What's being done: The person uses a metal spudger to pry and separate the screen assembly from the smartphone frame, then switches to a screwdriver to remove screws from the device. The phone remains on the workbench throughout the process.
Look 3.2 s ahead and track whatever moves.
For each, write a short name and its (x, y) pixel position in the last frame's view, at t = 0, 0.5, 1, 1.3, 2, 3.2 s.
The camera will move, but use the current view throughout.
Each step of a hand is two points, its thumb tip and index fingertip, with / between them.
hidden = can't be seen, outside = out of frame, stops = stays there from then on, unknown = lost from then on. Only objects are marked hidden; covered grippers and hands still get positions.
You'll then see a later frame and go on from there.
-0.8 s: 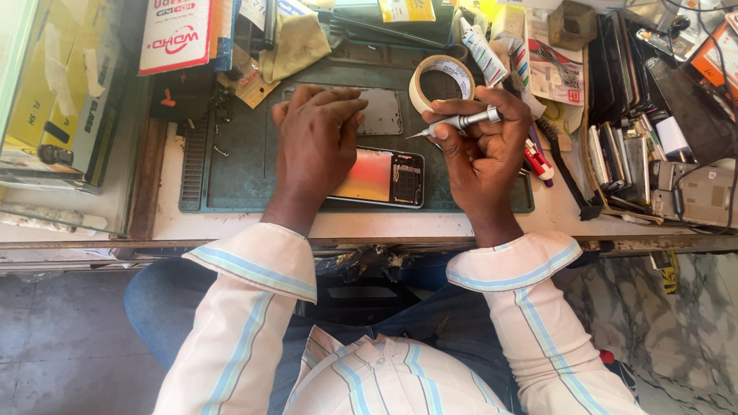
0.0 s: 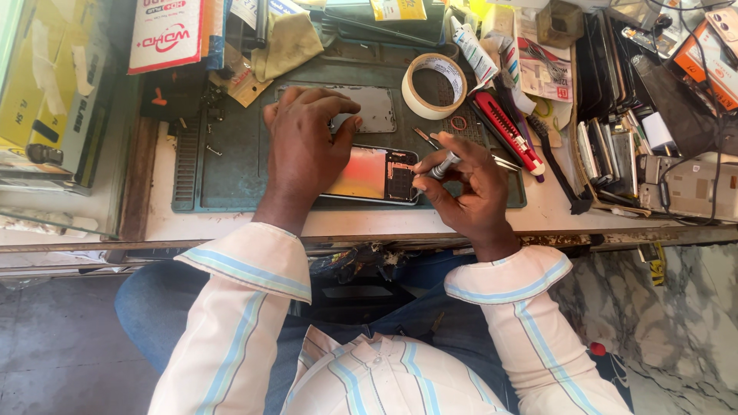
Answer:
right hand: (418, 183)/(445, 133) (420, 187)/(435, 145) (427, 182)/(436, 149) (433, 174)/(436, 147) (432, 177)/(438, 139) (439, 177)/(448, 133)

